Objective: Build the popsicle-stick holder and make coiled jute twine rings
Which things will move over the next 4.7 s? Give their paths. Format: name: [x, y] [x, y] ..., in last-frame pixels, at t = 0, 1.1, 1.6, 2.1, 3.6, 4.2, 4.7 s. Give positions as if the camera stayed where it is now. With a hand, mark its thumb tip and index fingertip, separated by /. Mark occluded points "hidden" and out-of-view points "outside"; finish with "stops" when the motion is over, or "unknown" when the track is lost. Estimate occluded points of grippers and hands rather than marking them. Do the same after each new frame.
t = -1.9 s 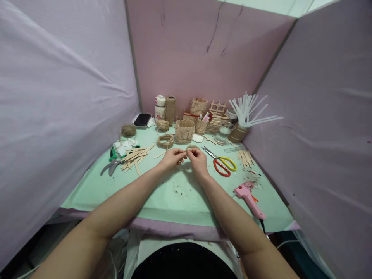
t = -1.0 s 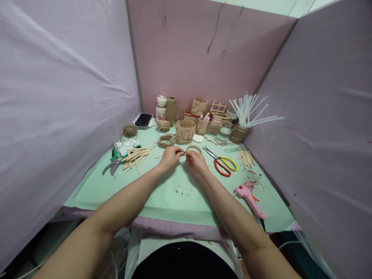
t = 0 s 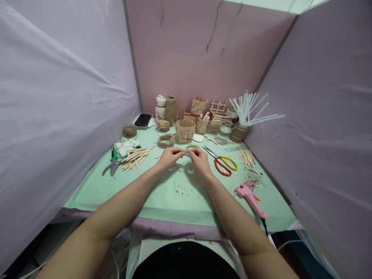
left hand: [186, 152]/[186, 153] [187, 152]/[188, 154] [183, 169]/[182, 170] [183, 148]/[183, 150] [186, 154]/[189, 154] [184, 154]/[186, 155] [184, 154]/[186, 157]
right hand: [189, 151]/[189, 153] [203, 143]/[203, 142] [192, 150]/[189, 151] [206, 145]/[209, 137] [189, 153]/[188, 155] stops

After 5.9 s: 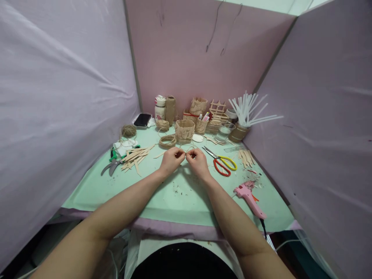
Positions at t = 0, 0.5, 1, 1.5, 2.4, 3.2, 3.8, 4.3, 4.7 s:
right hand: [188, 155]/[188, 157] [188, 153]/[188, 157] [189, 152]/[187, 153] [188, 152]/[187, 155] [188, 152]/[186, 154] [187, 151]/[187, 153] [190, 151]/[190, 154] [192, 148]/[189, 150] [188, 151]/[188, 154]

